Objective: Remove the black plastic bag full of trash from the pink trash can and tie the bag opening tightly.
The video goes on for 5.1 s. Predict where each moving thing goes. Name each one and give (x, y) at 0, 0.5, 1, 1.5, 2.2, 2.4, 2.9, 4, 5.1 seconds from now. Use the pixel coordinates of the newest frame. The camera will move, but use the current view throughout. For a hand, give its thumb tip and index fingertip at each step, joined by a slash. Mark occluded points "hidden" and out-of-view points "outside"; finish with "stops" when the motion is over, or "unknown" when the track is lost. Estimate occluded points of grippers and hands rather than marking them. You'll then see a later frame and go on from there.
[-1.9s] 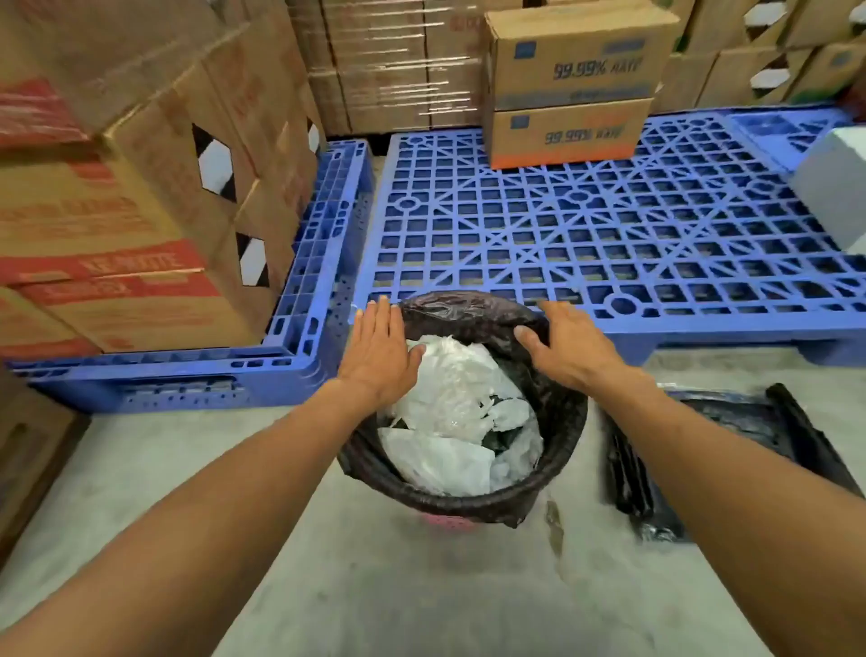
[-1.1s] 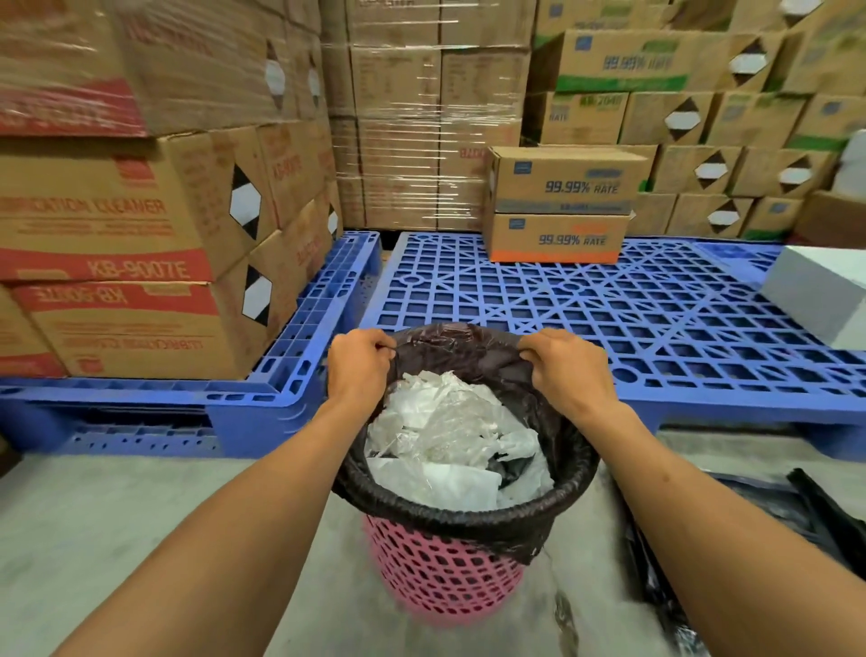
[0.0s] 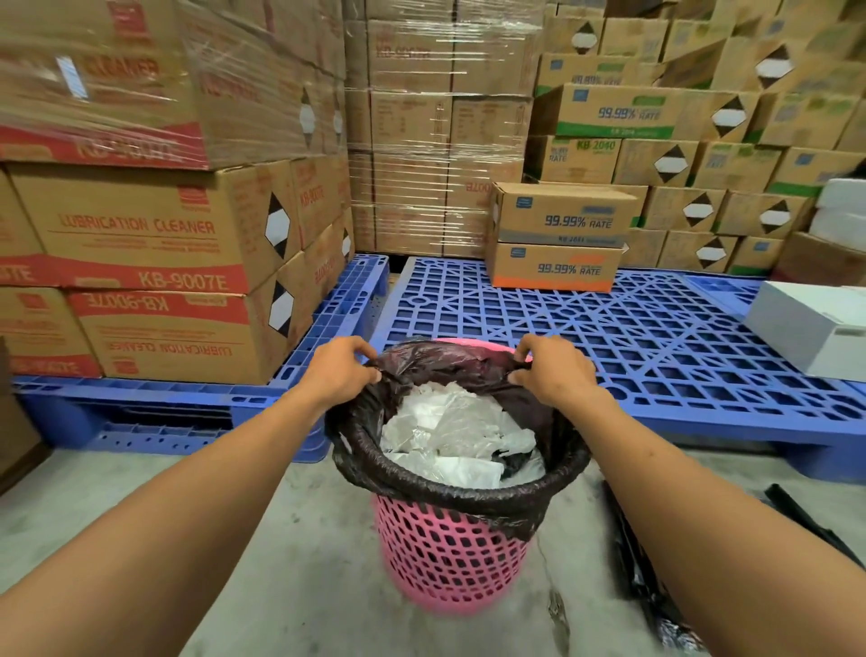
black plastic bag full of trash: (460, 433) (460, 435) (461, 438) (460, 421) (460, 443) (462, 441) (461, 451) (465, 444) (472, 448)
left hand: (382, 374)/(375, 358) (370, 385)/(337, 370) (316, 365)/(310, 386) (370, 292)/(326, 323) (399, 295)/(456, 338) (417, 297)/(448, 356) (437, 393)/(444, 382) (431, 363)/(433, 357) (402, 436)/(385, 441)
right hand: (513, 373)/(522, 358) (533, 375)/(554, 348) (534, 349)/(561, 334) (530, 310)/(554, 289) (437, 343)/(437, 354) (448, 323)/(450, 327) (422, 331)/(415, 336) (448, 325)/(442, 347) (521, 365)/(517, 370)

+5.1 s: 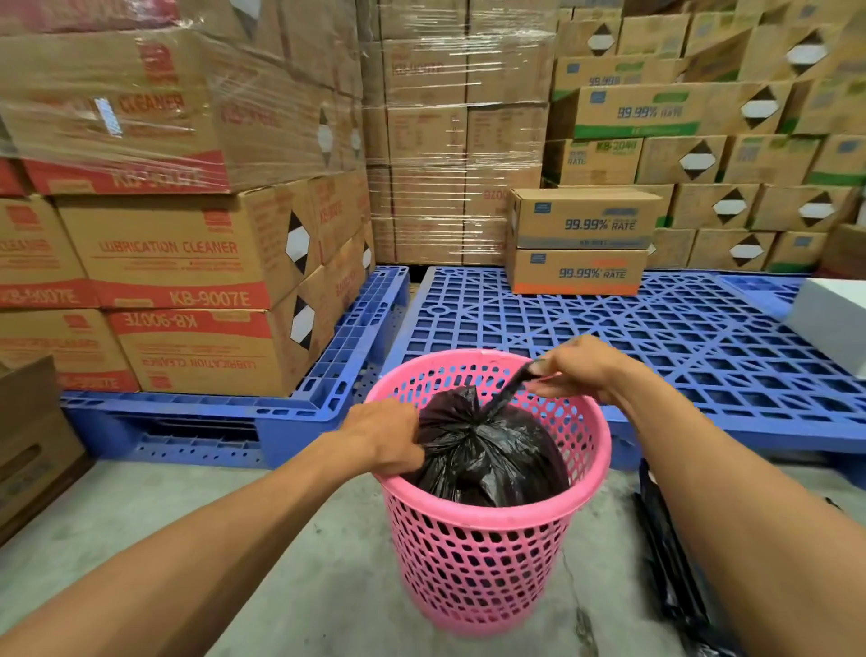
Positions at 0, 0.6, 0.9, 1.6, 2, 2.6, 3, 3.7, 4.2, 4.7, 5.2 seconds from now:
black plastic bag full of trash: (487, 461) (480, 463) (475, 470) (481, 468) (483, 465) (489, 472) (486, 472) (478, 470) (473, 470) (463, 468) (456, 473)
left hand: (416, 448)/(398, 452) (455, 361)/(444, 387) (451, 360)/(432, 380) (433, 405)/(423, 403) (454, 403)/(459, 402) (461, 399)/(468, 380) (482, 398)/(463, 401) (458, 404)/(458, 406) (429, 420)/(428, 430) (416, 392)/(388, 369) (410, 399)/(373, 373)
right hand: (536, 375)/(533, 379) (499, 366)/(485, 361) (448, 443)/(467, 446) (501, 397)/(506, 397) (475, 377)/(471, 381) (483, 377)/(476, 375) (473, 401)/(478, 411) (468, 411)/(466, 408) (505, 416)/(496, 420) (465, 427)/(467, 406) (441, 422)/(456, 412)

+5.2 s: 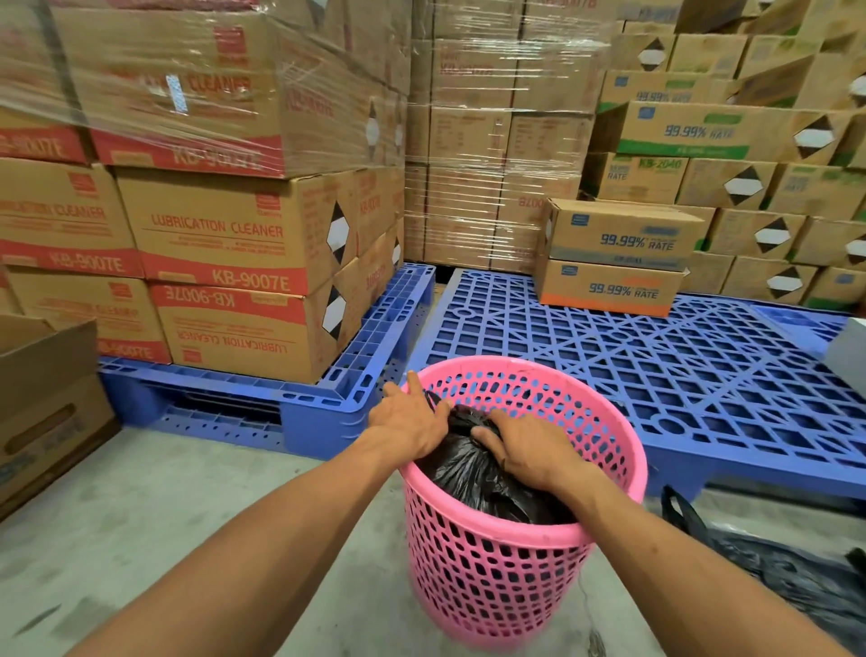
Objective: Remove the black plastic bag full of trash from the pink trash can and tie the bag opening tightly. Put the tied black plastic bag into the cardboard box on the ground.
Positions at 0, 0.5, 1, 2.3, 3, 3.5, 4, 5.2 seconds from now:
black plastic bag full of trash: (484, 480) (500, 467) (522, 481) (389, 246) (47, 312) (1, 365) outside outside
left hand: (444, 399)/(408, 370) (452, 385)/(405, 369) (455, 361)/(406, 355) outside outside outside outside outside
right hand: (475, 427)/(488, 418) (478, 390)/(486, 383) (502, 308)/(521, 319) outside outside outside outside outside

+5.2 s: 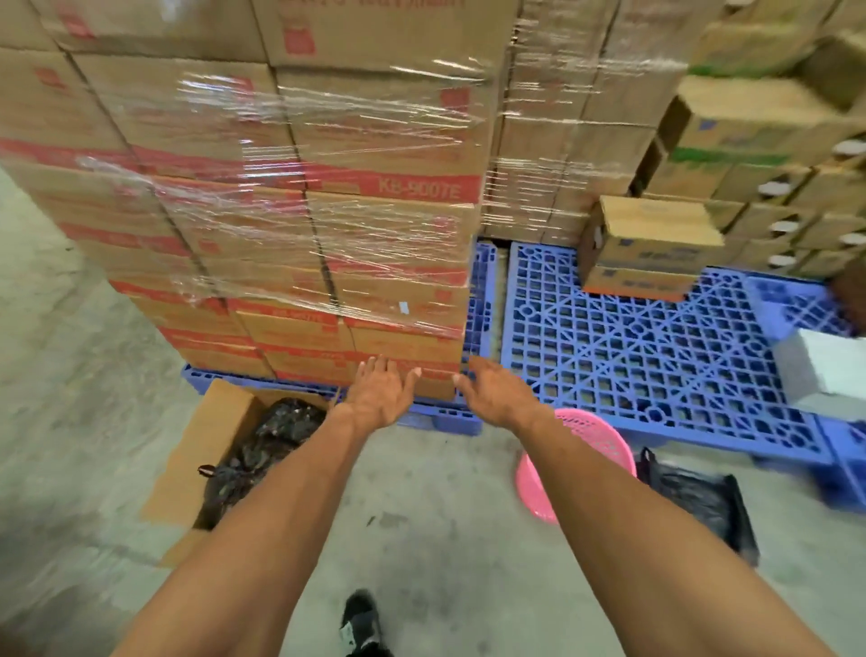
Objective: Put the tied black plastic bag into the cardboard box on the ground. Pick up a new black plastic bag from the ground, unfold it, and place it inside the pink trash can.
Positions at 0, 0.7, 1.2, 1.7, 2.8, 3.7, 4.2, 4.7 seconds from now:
empty black plastic bag: (697, 504) (697, 504) (697, 504) (697, 504) (690, 517) (683, 518) (694, 494) (684, 458)
left hand: (412, 373)/(393, 367) (637, 384)/(605, 379) (689, 433)/(656, 427) (698, 481)/(675, 468) (687, 518)/(683, 480) (670, 509)/(669, 501) (685, 484)/(695, 466) (676, 451)/(680, 437)
right hand: (457, 374)/(472, 366) (690, 406)/(699, 402) (747, 445)/(741, 439) (731, 483)/(732, 481) (694, 530)/(711, 501) (693, 524)/(693, 499) (711, 501)/(715, 476) (705, 466)/(712, 438)

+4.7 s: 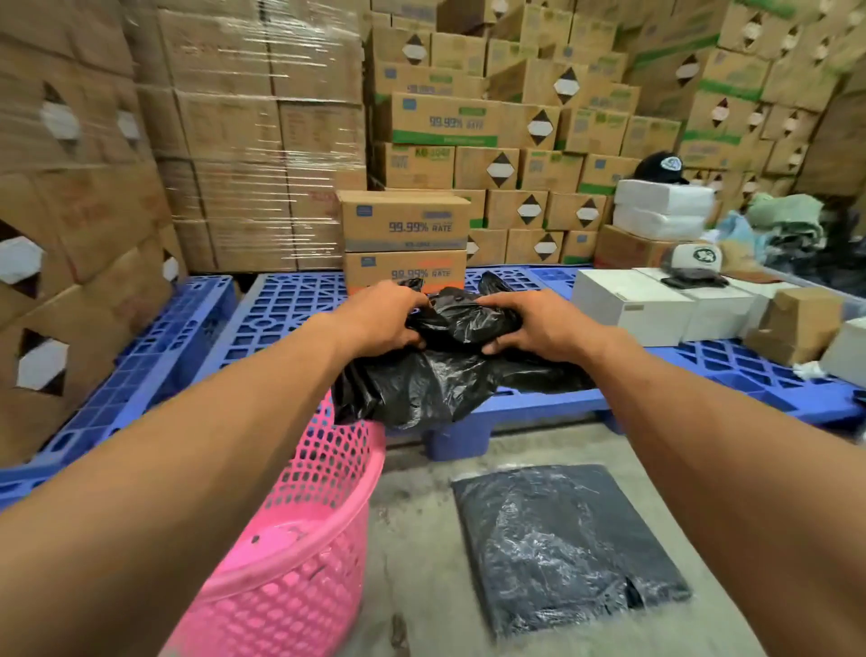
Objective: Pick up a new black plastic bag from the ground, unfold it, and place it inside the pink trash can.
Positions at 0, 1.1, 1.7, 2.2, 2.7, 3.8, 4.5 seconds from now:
empty black plastic bag: (447, 359) (258, 475) (236, 455) (243, 453) (253, 463) (239, 475) (234, 482)
left hand: (423, 344)/(424, 319) (227, 454)/(214, 406) (170, 408)/(130, 429) (180, 374)/(138, 414) (210, 377)/(176, 423) (182, 443)/(154, 433) (117, 488)/(95, 416)
right hand: (483, 355)/(475, 302) (280, 416)/(259, 412) (279, 389)/(298, 389) (294, 422)/(305, 393) (300, 417)/(308, 433) (258, 368)/(238, 392) (279, 511)/(322, 418)

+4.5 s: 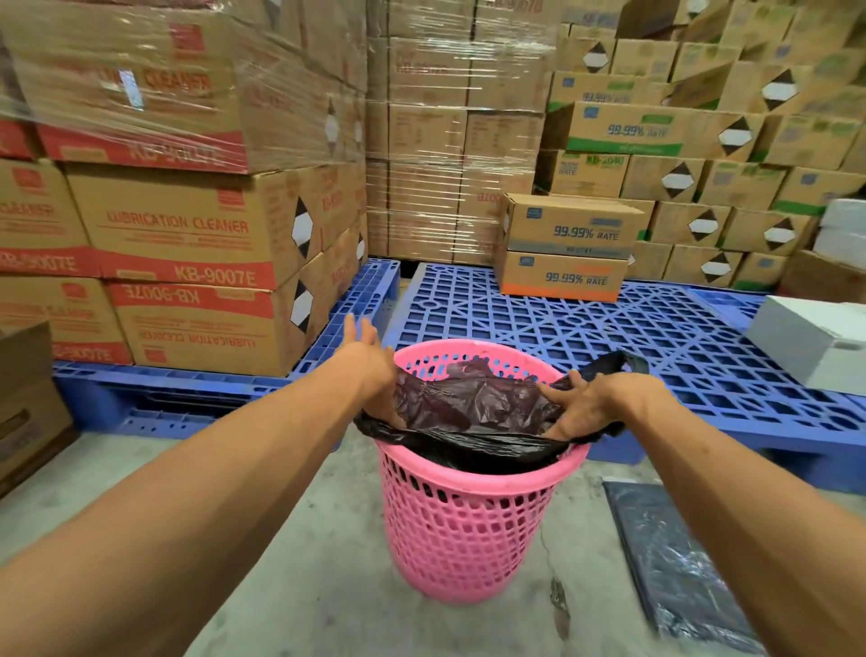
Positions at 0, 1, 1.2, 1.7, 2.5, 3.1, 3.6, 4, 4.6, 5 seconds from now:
empty black plastic bag: (476, 417) (482, 419) (478, 411) (468, 395) (467, 404) (481, 409) (475, 406) (473, 410) (470, 390) (468, 395)
left hand: (398, 400)/(380, 347) (420, 438)/(405, 366) (413, 436)/(407, 357) (432, 410)/(420, 351) (439, 373)/(420, 338) (436, 389)/(410, 347) (428, 409)/(416, 386) (416, 496)/(425, 449) (411, 451)/(417, 440) (407, 455)/(422, 451)
right hand: (523, 445)/(534, 386) (558, 488)/(553, 402) (552, 433)/(553, 390) (505, 419)/(500, 369) (482, 380)/(492, 337) (517, 402)/(534, 350) (529, 428)/(531, 384) (548, 473)/(528, 443) (529, 451)/(525, 442) (532, 450)/(535, 457)

